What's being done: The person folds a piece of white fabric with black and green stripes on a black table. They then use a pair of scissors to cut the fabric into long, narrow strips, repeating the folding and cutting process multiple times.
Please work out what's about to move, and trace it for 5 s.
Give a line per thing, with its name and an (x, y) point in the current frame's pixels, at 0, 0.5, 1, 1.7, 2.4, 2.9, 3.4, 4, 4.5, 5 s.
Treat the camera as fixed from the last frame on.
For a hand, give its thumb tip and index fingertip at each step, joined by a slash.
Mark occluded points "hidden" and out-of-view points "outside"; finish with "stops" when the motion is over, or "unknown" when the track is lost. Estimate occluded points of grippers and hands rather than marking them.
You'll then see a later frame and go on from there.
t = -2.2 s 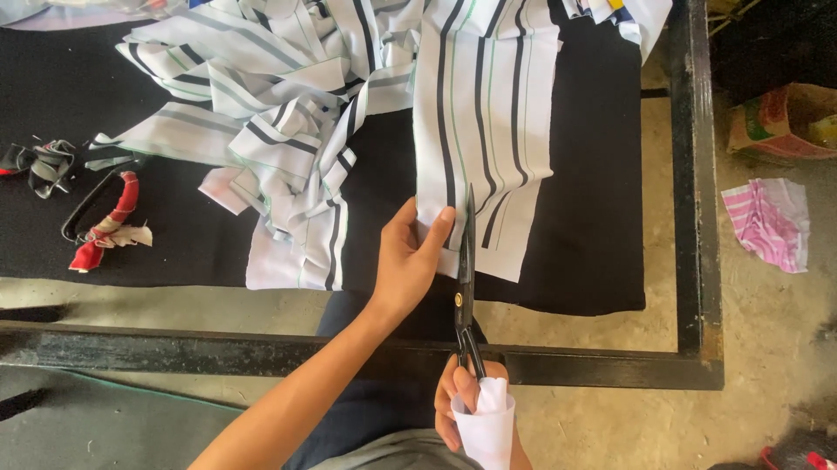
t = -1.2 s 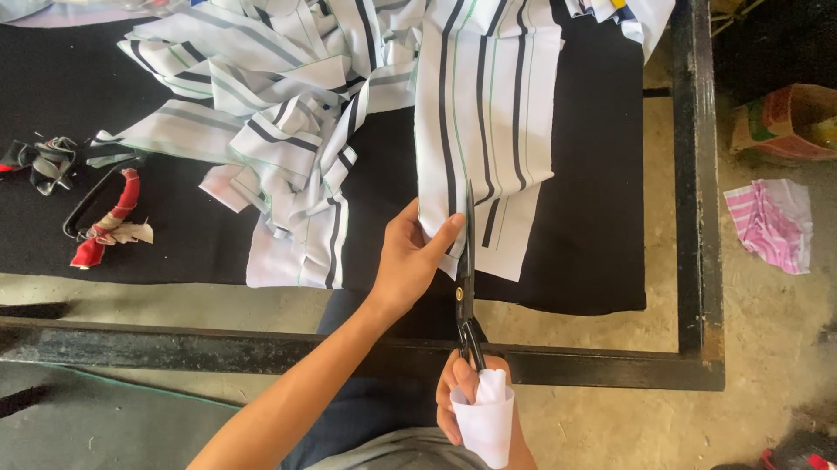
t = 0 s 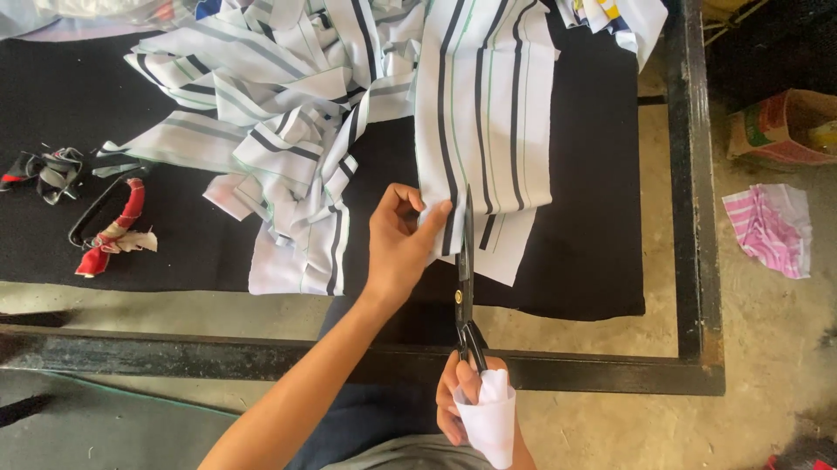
left hand: (445, 203)/(417, 215) (440, 204)/(419, 213) (449, 184)/(431, 158) (450, 201)/(441, 174) (458, 217)/(455, 181) (461, 222)/(456, 179) (459, 222)/(454, 177) (462, 228)/(456, 175) (464, 231)/(457, 175) (465, 238)/(447, 169)
right hand: (451, 367)/(460, 396) (457, 355)/(458, 390) (456, 367)/(450, 397) (447, 368)/(464, 398) (467, 368)/(462, 401) (463, 366)/(461, 396) (471, 376)/(477, 403) (458, 361)/(464, 395) (453, 360)/(473, 396) (476, 388)/(482, 401)

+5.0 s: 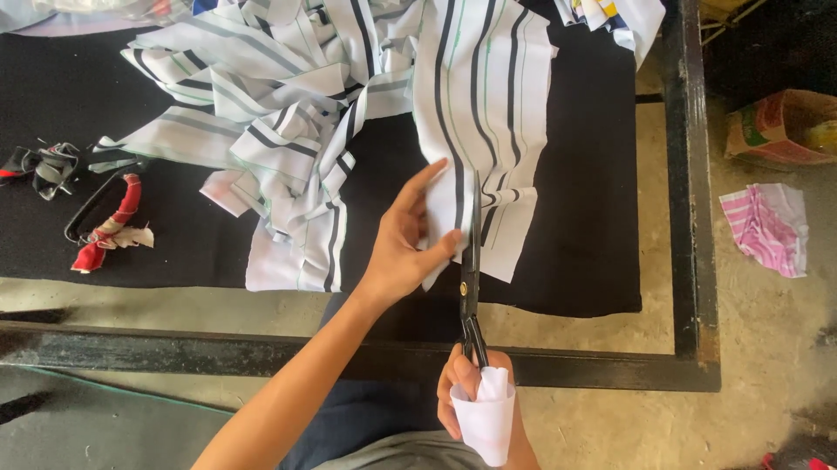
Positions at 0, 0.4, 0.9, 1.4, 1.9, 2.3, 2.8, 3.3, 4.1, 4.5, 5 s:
black tailor's scissors: (469, 287) (463, 299) (465, 303) (568, 163) (582, 176) (551, 140) (549, 151) (545, 156) (540, 158) (561, 158) (563, 162)
white fabric panel with black and green stripes: (481, 134) (476, 134) (473, 135) (474, 134) (477, 148) (480, 147) (486, 148) (484, 142) (488, 149) (487, 155) (473, 168)
left hand: (463, 233)/(446, 164) (441, 179)/(426, 167) (430, 185)/(424, 154) (413, 190)/(418, 144) (415, 187)/(413, 150) (430, 200)/(417, 146) (468, 188)/(425, 117) (438, 265)/(439, 211) (458, 181)/(446, 171) (451, 147)/(437, 115) (504, 41)/(498, 33)
right hand: (474, 383)/(480, 397) (465, 389)/(474, 407) (453, 374)/(465, 406) (581, 223)/(545, 257) (552, 226)/(536, 248) (551, 213)/(526, 234) (529, 217)/(502, 235) (524, 215)/(501, 233) (523, 217)/(500, 235) (554, 216)/(515, 235) (522, 225)/(509, 233)

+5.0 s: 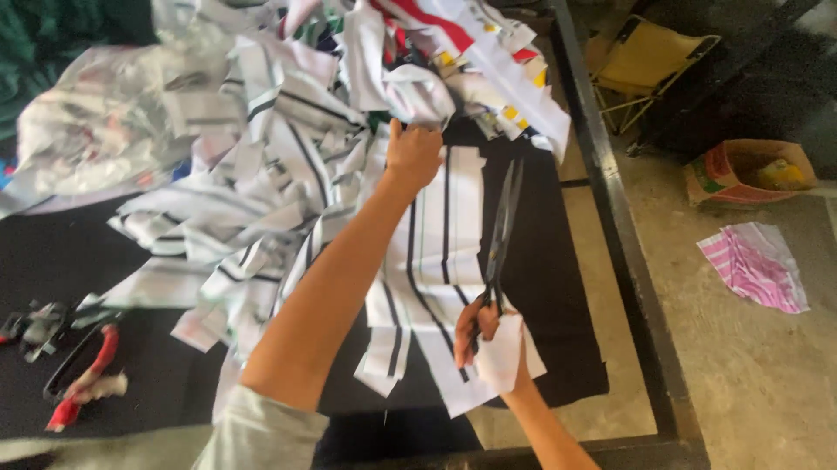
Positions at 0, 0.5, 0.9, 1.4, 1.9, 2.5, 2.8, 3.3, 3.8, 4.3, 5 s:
black tailor's scissors: (497, 258) (509, 252) (509, 247) (502, 292) (452, 351) (443, 332) (431, 325) (432, 320) stops
white fabric panel with black and green stripes: (432, 264) (450, 224) (449, 200) (451, 227) (445, 226) stops
left hand: (439, 157)/(433, 151) (500, 81)/(495, 28) (436, 248)/(430, 225) (413, 297)/(383, 255) (397, 265)/(389, 274) (403, 277)/(394, 287) (406, 281)/(393, 290) (404, 283)/(389, 298) stops
right hand: (471, 321)/(460, 330) (478, 300)/(464, 322) (490, 288)/(468, 311) (508, 336)/(489, 366) (486, 392)/(468, 442) (464, 372)/(444, 418) (442, 363)/(434, 408) (437, 360)/(434, 407) (434, 364)/(429, 406) (434, 361)/(429, 405) (432, 370)/(431, 401)

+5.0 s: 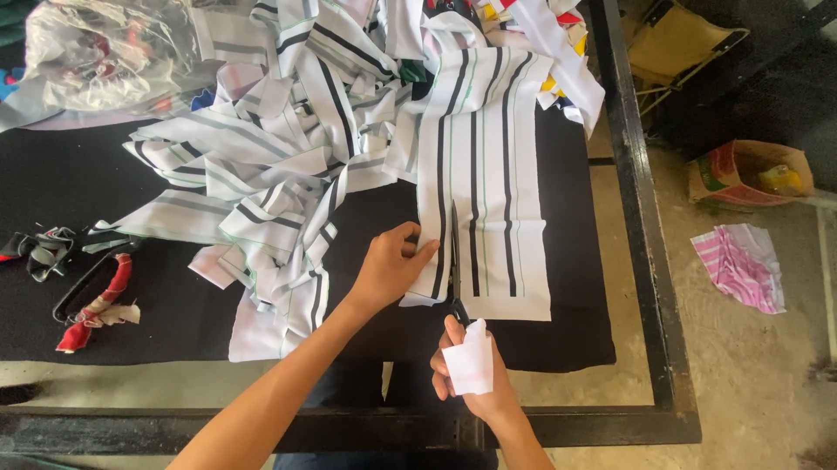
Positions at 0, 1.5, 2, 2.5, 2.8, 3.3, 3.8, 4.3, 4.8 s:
black tailor's scissors: (456, 277) (456, 260) (455, 264) (455, 258) (455, 255) (454, 253) stops
right hand: (458, 325)/(455, 355) (448, 301)/(459, 343) (445, 329)/(462, 349) (452, 299)/(452, 339) (447, 298)/(453, 339) (452, 298)/(448, 329) (448, 302)/(442, 320) (446, 299)/(445, 325) (441, 299)/(440, 319)

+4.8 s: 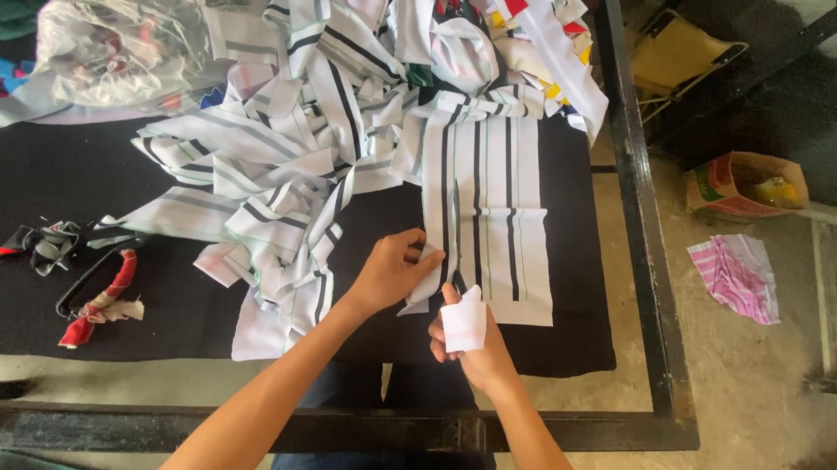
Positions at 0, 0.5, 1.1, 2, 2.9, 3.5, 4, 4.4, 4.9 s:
left hand: (442, 255)/(419, 266) (438, 255)/(418, 267) (442, 257)/(447, 215) (441, 190)/(429, 201) (444, 192)/(429, 180) stops
right hand: (445, 302)/(443, 322) (435, 313)/(429, 291) (448, 298)/(449, 322) (452, 287)/(458, 327) (453, 286)/(455, 326) (451, 288)/(453, 328) stops

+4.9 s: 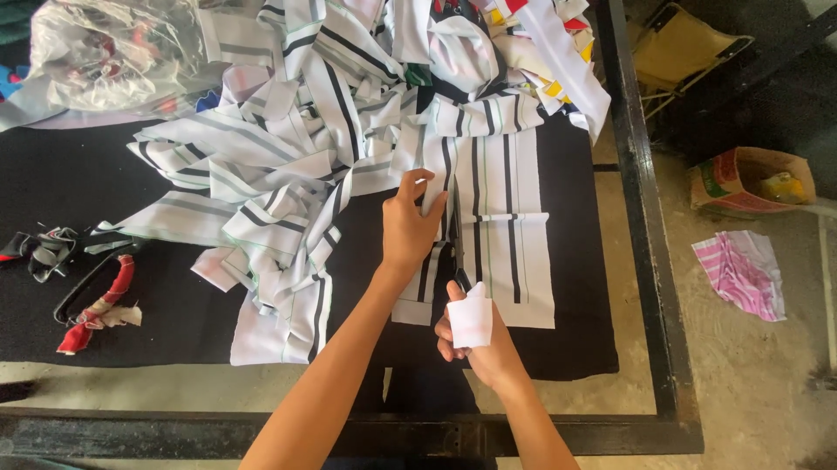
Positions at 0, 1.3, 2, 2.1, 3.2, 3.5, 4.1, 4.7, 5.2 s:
black tailor's scissors: (458, 248) (457, 240) (455, 229) (458, 232) (460, 221) (461, 217) (461, 217) (463, 210) (460, 221)
left hand: (443, 194)/(429, 181) (441, 199)/(430, 181) (440, 197)/(426, 185) (443, 198)/(428, 185) (443, 201)/(431, 183) (441, 201)/(429, 185) (443, 204)/(430, 187) (442, 209)/(431, 191) (447, 177)/(419, 167)
right hand: (448, 294)/(460, 330) (458, 274)/(449, 316) (445, 271)/(453, 308) (457, 267)/(452, 307) (460, 252)/(452, 295) (461, 245)/(455, 289) (463, 242)/(456, 288) (463, 235)/(457, 282) (458, 249)/(456, 293)

